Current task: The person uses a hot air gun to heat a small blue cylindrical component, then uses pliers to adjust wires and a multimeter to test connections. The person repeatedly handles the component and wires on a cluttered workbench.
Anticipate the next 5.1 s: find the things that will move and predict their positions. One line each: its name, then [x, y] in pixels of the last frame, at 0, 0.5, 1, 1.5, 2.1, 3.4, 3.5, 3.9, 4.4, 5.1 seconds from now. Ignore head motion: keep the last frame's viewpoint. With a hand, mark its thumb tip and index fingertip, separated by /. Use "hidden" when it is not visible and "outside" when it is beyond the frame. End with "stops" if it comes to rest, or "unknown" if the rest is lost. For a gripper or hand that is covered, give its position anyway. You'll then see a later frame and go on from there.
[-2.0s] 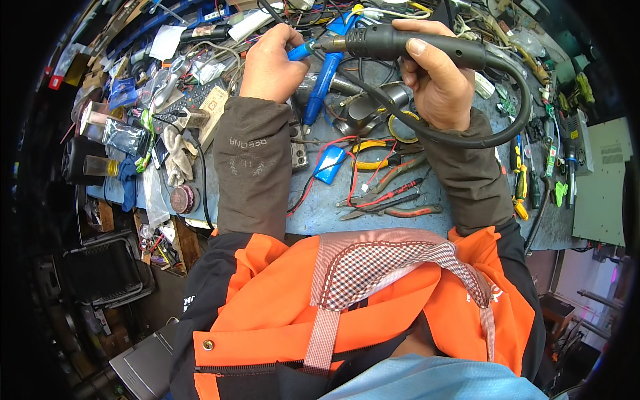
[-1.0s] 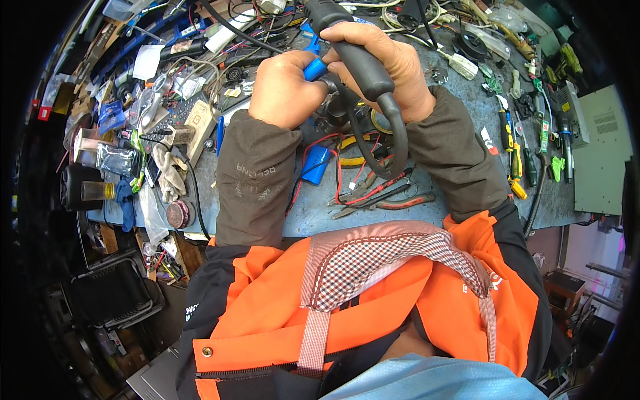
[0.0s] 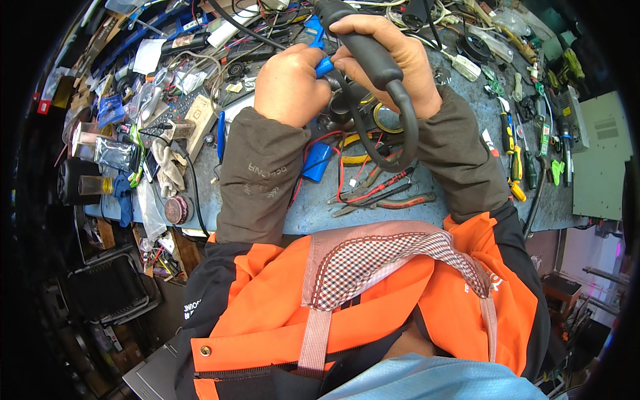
black hot air gun: [360, 42] [359, 42] [354, 46] [364, 37] [360, 41] [366, 35] [366, 35] [369, 33] [367, 38] [373, 36]
blue cylindrical-cell battery pack: [323, 66] [323, 69] [325, 67] [321, 66] [325, 70] [320, 60] [320, 60] [330, 53] [334, 51] [335, 54]
left hand: [317, 78]/[322, 64] [323, 88]/[329, 80] [332, 90]/[330, 85] [325, 91]/[329, 84] [326, 86]/[328, 75] [313, 66]/[312, 47] [313, 63]/[309, 52] [324, 67]/[317, 56] [331, 67]/[324, 55] [334, 70]/[325, 55]
right hand: [338, 64]/[333, 29] [340, 70]/[332, 29] [337, 81]/[329, 32] [344, 66]/[341, 21] [342, 63]/[336, 25] [335, 61]/[343, 22] [336, 62]/[344, 23] [344, 58]/[349, 20] [344, 62]/[352, 18] [347, 56]/[360, 13]

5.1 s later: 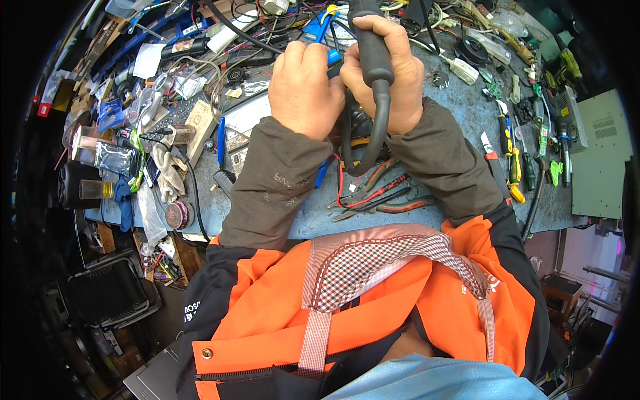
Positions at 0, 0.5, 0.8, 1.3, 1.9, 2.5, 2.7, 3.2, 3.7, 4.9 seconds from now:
black hot air gun: [371, 42] [373, 35] [384, 29] [365, 41] stops
blue cylindrical-cell battery pack: [333, 60] [330, 62] [299, 54] [261, 52] [264, 52] [267, 52] [267, 52] [267, 53] [268, 52] [275, 59]
left hand: [332, 75]/[323, 61] [332, 74]/[324, 58] [315, 64]/[297, 56] [269, 64]/[255, 39] [272, 64]/[263, 41] [271, 65]/[265, 43] [271, 64]/[266, 42] [271, 65]/[265, 44] [272, 66]/[266, 44] [280, 71]/[276, 46]
right hand: [345, 62]/[358, 20] [346, 59]/[360, 16] [349, 47]/[365, 11] [381, 40]/[367, 22] [389, 29]/[362, 22] [388, 30]/[363, 22] unknown

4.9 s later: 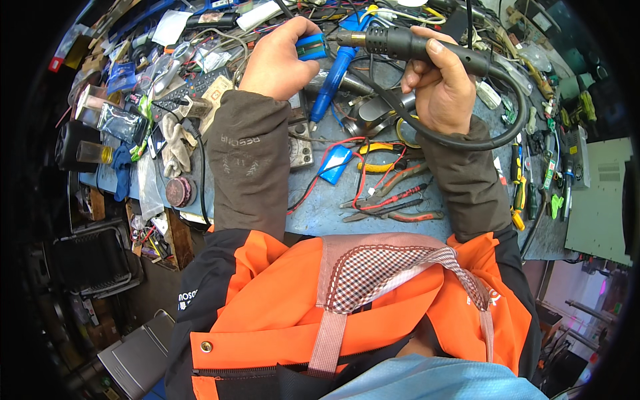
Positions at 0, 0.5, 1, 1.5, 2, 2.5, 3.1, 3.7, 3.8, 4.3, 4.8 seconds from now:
black hot air gun: [412, 47] [407, 56] [429, 45] [413, 44] [412, 48] [416, 49] [418, 45] [426, 44] [426, 45] [424, 43] [422, 42]
blue cylindrical-cell battery pack: [311, 47] [309, 52] [328, 47] [357, 61] stops
left hand: [313, 60]/[315, 34] [310, 66]/[311, 41] [332, 58]/[331, 34] [356, 72]/[362, 47] [356, 71]/[360, 46] [357, 71]/[359, 42] [355, 71]/[358, 41] [366, 74]/[366, 50] stops
right hand: [436, 44]/[411, 30] [430, 56]/[411, 41] [405, 49]/[414, 20] [383, 62]/[396, 23] [381, 63]/[396, 26] [382, 68]/[402, 25] [380, 58]/[403, 22] [387, 60]/[416, 24] [389, 62]/[416, 24] [392, 60]/[415, 22] [384, 59]/[409, 19]

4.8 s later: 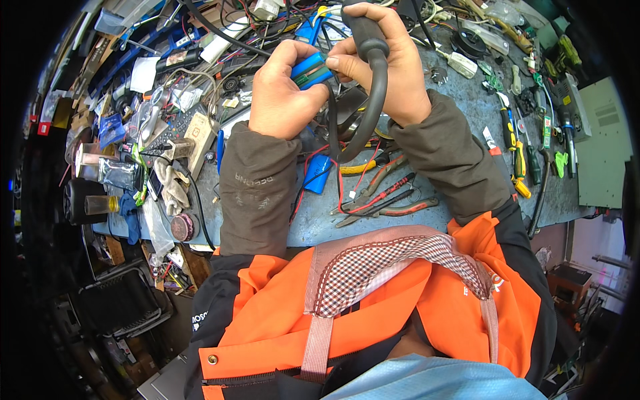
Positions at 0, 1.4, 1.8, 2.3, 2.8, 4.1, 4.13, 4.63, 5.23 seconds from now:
black hot air gun: [364, 32] [361, 39] [368, 38] [381, 36] [376, 34] [364, 40] [363, 39] [357, 42] [308, 40]
blue cylindrical-cell battery pack: [311, 71] [306, 74] [311, 75] [296, 64] [286, 61] [270, 67] [271, 65] [279, 68] [271, 94]
small green insulating paper piece: hidden [323, 63] [329, 64] [335, 56] [335, 54] hidden hidden hidden hidden
left hand: [319, 83]/[315, 57] [313, 83]/[311, 63] [318, 83]/[316, 62] [306, 73]/[292, 56] [307, 65]/[287, 49] [290, 60]/[276, 52] [292, 61]/[277, 51] [309, 68]/[285, 50] [301, 83]/[287, 85]
right hand: [332, 61]/[345, 13] [324, 66]/[341, 17] [334, 65]/[353, 19] [338, 56]/[369, 11] [335, 56]/[360, 15] [331, 62]/[339, 18] [331, 63]/[338, 18] [332, 61]/[335, 19] [328, 86]/[294, 41]

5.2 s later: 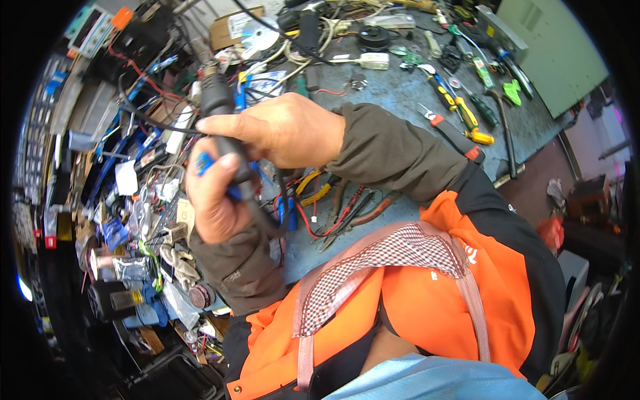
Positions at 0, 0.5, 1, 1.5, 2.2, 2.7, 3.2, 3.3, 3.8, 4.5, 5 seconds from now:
black hot air gun: [221, 120] [191, 136] [194, 140] [197, 140] [206, 131] [211, 131] [230, 115] [246, 95] [238, 110] [256, 83] [251, 77]
blue cylindrical-cell battery pack: [212, 170] [180, 184] [183, 183] [184, 179] [194, 173] [200, 171] [202, 171] [191, 167] [194, 151] [237, 148] [194, 142]
left hand: [227, 154]/[222, 158] [187, 164]/[185, 163] [185, 169]/[191, 170] [186, 164]/[192, 168] [206, 149]/[203, 159] [206, 143]/[210, 152] [170, 153]/[198, 153] [168, 156]/[189, 154] [178, 147]/[186, 146] [244, 151]/[233, 130] [202, 137]/[186, 133]
right hand: [254, 145]/[209, 127] [414, 28]/[407, 23] [395, 19]/[393, 19] [345, 42]/[346, 34] [321, 55]/[310, 50] [344, 75]/[334, 62] [234, 113]/[213, 97] [235, 107]/[228, 81] [244, 128]/[233, 94] [242, 114]/[232, 82] [247, 102]/[239, 61]

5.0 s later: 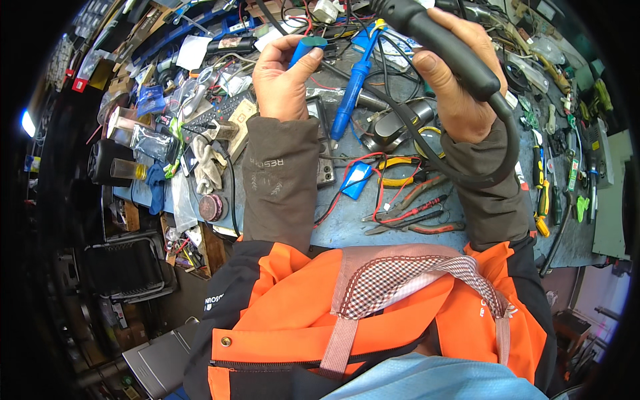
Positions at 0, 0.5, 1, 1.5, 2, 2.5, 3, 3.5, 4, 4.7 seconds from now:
black hot air gun: [435, 38] [405, 60] stops
left hand: [319, 52]/[302, 38] [320, 54]/[304, 42] [318, 54]/[302, 42] [318, 54]/[303, 43] [315, 54]/[299, 45] [307, 53]/[292, 44] [310, 52]/[291, 43] [307, 54]/[276, 34] [308, 55]/[279, 34] [308, 54]/[281, 34]
right hand: [414, 56]/[432, 14] [412, 68]/[406, 39] [406, 73]/[405, 43] [399, 74]/[401, 50] [400, 79]/[400, 49] [402, 81]/[401, 52] [401, 78]/[402, 49] [398, 81]/[400, 49] [401, 75]/[404, 47] [406, 77]/[400, 41]

